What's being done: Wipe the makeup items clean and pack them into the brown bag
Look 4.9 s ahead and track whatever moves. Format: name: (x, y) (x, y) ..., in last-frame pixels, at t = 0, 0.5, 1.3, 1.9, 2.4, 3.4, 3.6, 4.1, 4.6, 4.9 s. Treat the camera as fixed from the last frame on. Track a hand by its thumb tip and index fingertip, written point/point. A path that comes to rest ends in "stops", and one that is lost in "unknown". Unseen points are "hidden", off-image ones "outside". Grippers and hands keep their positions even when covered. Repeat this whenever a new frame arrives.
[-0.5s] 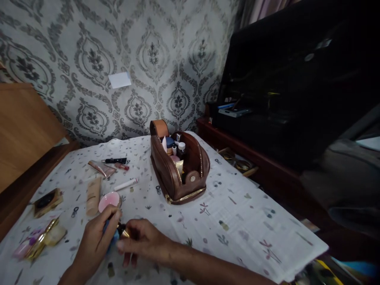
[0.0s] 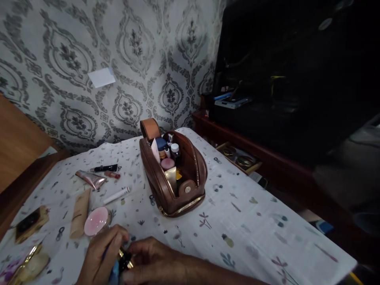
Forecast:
small foundation bottle with gold cap: (125, 259) (130, 260) (135, 234) (127, 237) (128, 239) (140, 233) (139, 234) (132, 237) (128, 239) (130, 236)
blue wiping cloth: (115, 269) (123, 271) (120, 257) (108, 266) (111, 264) (122, 258) (123, 252) (126, 244) (108, 231) (98, 223)
left hand: (121, 234)/(125, 245) (119, 241)/(134, 244) (119, 226)/(129, 237) (112, 224)/(122, 232) (117, 222)/(121, 230) (127, 224)/(130, 230) (128, 225)/(131, 231) (123, 228)/(127, 230) (100, 219)/(99, 214) (101, 218)/(99, 215)
right hand: outside/(125, 273) outside/(124, 268) (128, 244)/(127, 232) (124, 240)/(133, 225) (128, 236)/(129, 225) (136, 239)/(127, 227) (137, 242)/(125, 229) (134, 241)/(125, 224) (124, 248)/(125, 219) (126, 244)/(130, 212)

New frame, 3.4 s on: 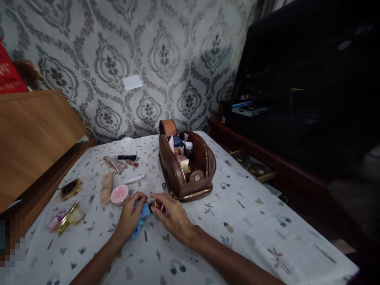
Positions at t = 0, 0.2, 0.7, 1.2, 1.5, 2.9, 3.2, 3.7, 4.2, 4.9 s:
small foundation bottle with gold cap: (156, 205) (155, 205) (151, 205) (147, 207) (148, 206) (196, 192) (223, 172) (233, 144) (219, 141) (200, 141)
blue wiping cloth: (141, 219) (142, 216) (142, 214) (129, 202) (122, 195) (174, 179) hidden hidden hidden hidden
left hand: (146, 197)/(147, 203) (147, 197)/(148, 203) (141, 202)/(143, 205) (125, 191)/(123, 188) (125, 191)/(123, 190) (170, 173)/(183, 162) (176, 173)/(191, 166) (175, 177)/(192, 168) (175, 178)/(194, 169) (180, 178)/(195, 170)
right hand: (153, 208)/(147, 198) (153, 210)/(146, 199) (151, 208)/(145, 196) (144, 213)/(144, 194) (145, 211)/(148, 191) (192, 194)/(189, 187) (218, 171)/(214, 168) (227, 146)/(226, 141) (215, 145)/(213, 140) (196, 141)/(197, 142)

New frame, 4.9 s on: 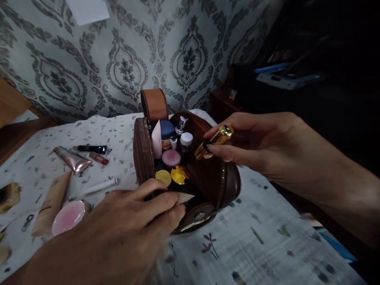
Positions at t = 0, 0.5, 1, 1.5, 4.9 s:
small foundation bottle with gold cap: (212, 142) (197, 150) (183, 163) (179, 159) (179, 159)
left hand: (161, 229)/(194, 207) (166, 233)/(185, 209) (156, 235)/(180, 217) (156, 234)/(178, 218) (134, 203)/(167, 204)
right hand: (204, 146)/(204, 143) (197, 148)/(198, 151) (188, 149)/(193, 154) (192, 150)/(189, 152) unknown

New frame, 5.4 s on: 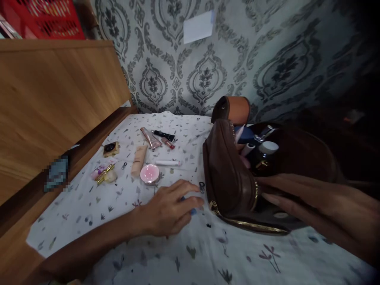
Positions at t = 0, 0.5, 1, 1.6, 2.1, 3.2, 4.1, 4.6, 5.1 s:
blue wiping cloth: (191, 209) (157, 176) (144, 181) (125, 172) (117, 166) (116, 161) (119, 163) (121, 164) (125, 161)
square gold compact with black top: (110, 149) (110, 149) (110, 149) (110, 149) hidden (118, 147) (129, 147) (132, 149) (133, 151)
left hand: (187, 205)/(204, 203) (154, 172)/(158, 167) (143, 168)/(150, 168) (122, 150)/(126, 149) (113, 146)/(115, 145) (122, 150)/(117, 143) (112, 156)/(116, 148) (134, 149)/(133, 143) (138, 151)/(137, 145)

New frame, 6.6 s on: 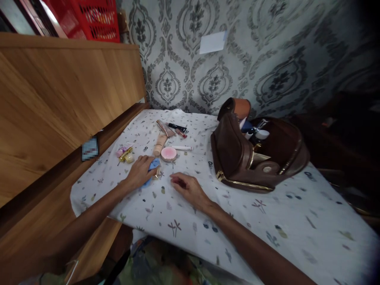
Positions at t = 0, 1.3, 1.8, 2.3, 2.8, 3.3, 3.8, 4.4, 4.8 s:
blue wiping cloth: (152, 170) (170, 189) (166, 200) (184, 194) (163, 197) (164, 195) (171, 187) (175, 183) (185, 182)
square gold compact with black top: (157, 172) (182, 185) (181, 183) (186, 183) (181, 185) (184, 182) (188, 174) (189, 172) (197, 172)
left hand: (156, 167)/(156, 161) (169, 177)/(179, 171) (162, 190)/(168, 187) (187, 193)/(193, 196) (161, 187)/(169, 191) (163, 185)/(171, 181) (174, 176)/(175, 171) (177, 173)/(176, 171) (190, 174)/(186, 171)
right hand: (172, 183)/(169, 178) (180, 201)/(193, 162) (180, 202)/(191, 163) (180, 201)/(194, 162) (180, 202)/(189, 164) (185, 196)/(187, 167) (195, 181)/(196, 165) (196, 182)/(195, 169) (202, 179)/(200, 171)

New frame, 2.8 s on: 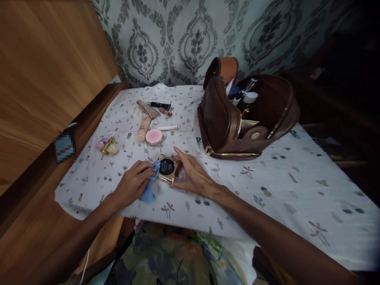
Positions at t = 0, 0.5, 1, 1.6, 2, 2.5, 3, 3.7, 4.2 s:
blue wiping cloth: (150, 184) (152, 183) (157, 173) (161, 168) (169, 166) (174, 168) (179, 160) (178, 158) (186, 144)
square gold compact with black top: (167, 169) (169, 165) (172, 157) (172, 154) (179, 154) (183, 156) (188, 156) (189, 157) (196, 158)
left hand: (147, 175)/(156, 177) (149, 172)/(156, 167) (158, 162)/(160, 155) (161, 157)/(161, 155) (173, 157)/(170, 153) (172, 157)/(170, 158) (176, 159)/(184, 152) (175, 152)/(181, 143) (188, 158)/(197, 150)
right hand: (171, 185)/(173, 146) (173, 178)/(172, 149) (180, 163)/(181, 145) (181, 164)/(180, 150) (187, 158)/(184, 151) (186, 159)/(185, 154) (184, 160)/(185, 154) (187, 161)/(185, 157) (189, 163)/(186, 158)

